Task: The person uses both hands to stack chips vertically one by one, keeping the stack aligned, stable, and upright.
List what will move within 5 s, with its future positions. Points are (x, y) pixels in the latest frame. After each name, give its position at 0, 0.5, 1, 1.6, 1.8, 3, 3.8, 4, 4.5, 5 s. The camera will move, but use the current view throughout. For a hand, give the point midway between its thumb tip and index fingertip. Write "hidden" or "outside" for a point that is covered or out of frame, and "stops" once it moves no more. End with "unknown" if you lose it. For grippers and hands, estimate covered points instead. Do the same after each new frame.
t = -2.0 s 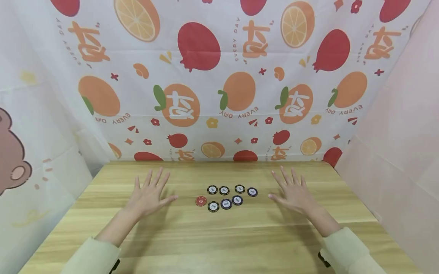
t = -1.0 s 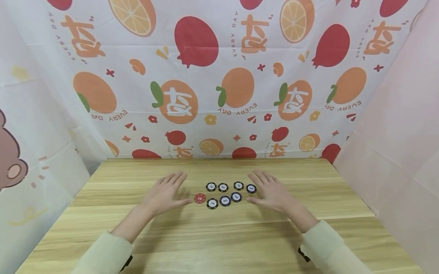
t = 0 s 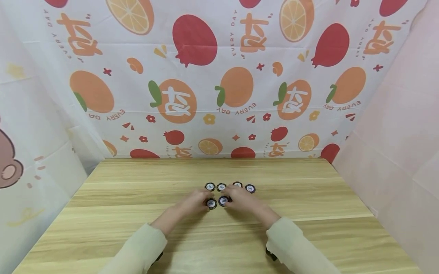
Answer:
black poker chip: (211, 204) (212, 204) (211, 203) (211, 203) (211, 203) (219, 209) (219, 214) stops
purple poker chip: (224, 201) (223, 201) (223, 201) (224, 201) (226, 201) (233, 201) (234, 201) (233, 202) (228, 205) (220, 210)
left hand: (199, 205) (200, 205) (200, 205) (201, 205) (201, 206) (208, 212) (208, 216) (208, 217) (206, 211) (200, 210)
right hand: (211, 199) (211, 202) (209, 202) (211, 204) (213, 204) (219, 203) (220, 204) (219, 204) (214, 208) (206, 214)

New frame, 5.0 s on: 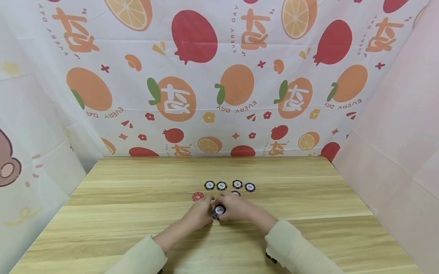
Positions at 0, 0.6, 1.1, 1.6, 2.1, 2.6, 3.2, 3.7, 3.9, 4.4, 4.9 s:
left hand: (200, 209) (200, 211) (201, 211) (200, 213) (202, 224) stops
right hand: (206, 213) (203, 216) (203, 215) (206, 215) (217, 200) (216, 200) (205, 215) stops

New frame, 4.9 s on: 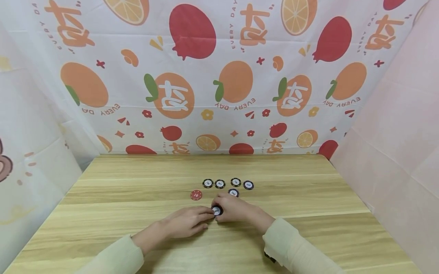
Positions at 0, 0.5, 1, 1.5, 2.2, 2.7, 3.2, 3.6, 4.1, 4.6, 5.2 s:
purple poker chip: (233, 193) (233, 193) (233, 193) (233, 194) (232, 194) (233, 194) (230, 195) (228, 197) (223, 201) (219, 205) (217, 209)
right hand: (202, 214) (212, 195) (219, 195) (218, 194) (219, 195) (217, 197) (214, 198) (212, 200) (207, 205) (204, 210) (201, 213)

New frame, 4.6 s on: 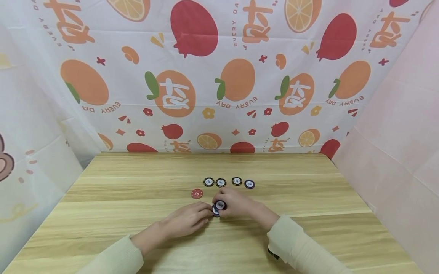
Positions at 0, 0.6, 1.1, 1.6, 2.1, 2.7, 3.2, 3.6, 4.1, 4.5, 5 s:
right hand: (205, 209) (202, 212) (202, 212) (202, 212) (202, 213) (203, 213) (202, 211) (222, 188) (236, 186) stops

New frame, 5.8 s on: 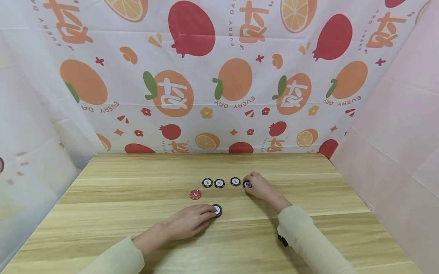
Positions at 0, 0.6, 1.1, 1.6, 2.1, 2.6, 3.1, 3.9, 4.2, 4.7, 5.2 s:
purple poker chip: (248, 184) (247, 185) (246, 185) (244, 187) (233, 192) (222, 200) (220, 202) (217, 207) stops
right hand: (233, 185) (232, 188) (231, 189) (228, 191) (217, 196) (205, 205) (203, 208) (201, 209) stops

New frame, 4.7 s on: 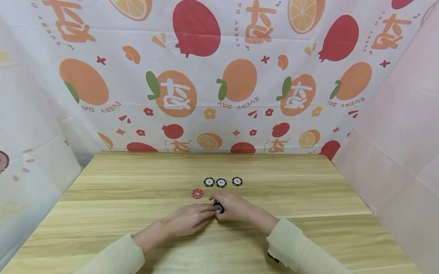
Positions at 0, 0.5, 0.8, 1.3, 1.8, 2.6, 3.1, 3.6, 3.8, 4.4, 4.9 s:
right hand: (201, 208) (201, 211) (202, 215) (200, 212) (201, 209) (201, 213) (207, 209) (225, 179) (224, 178) (222, 183) (219, 184)

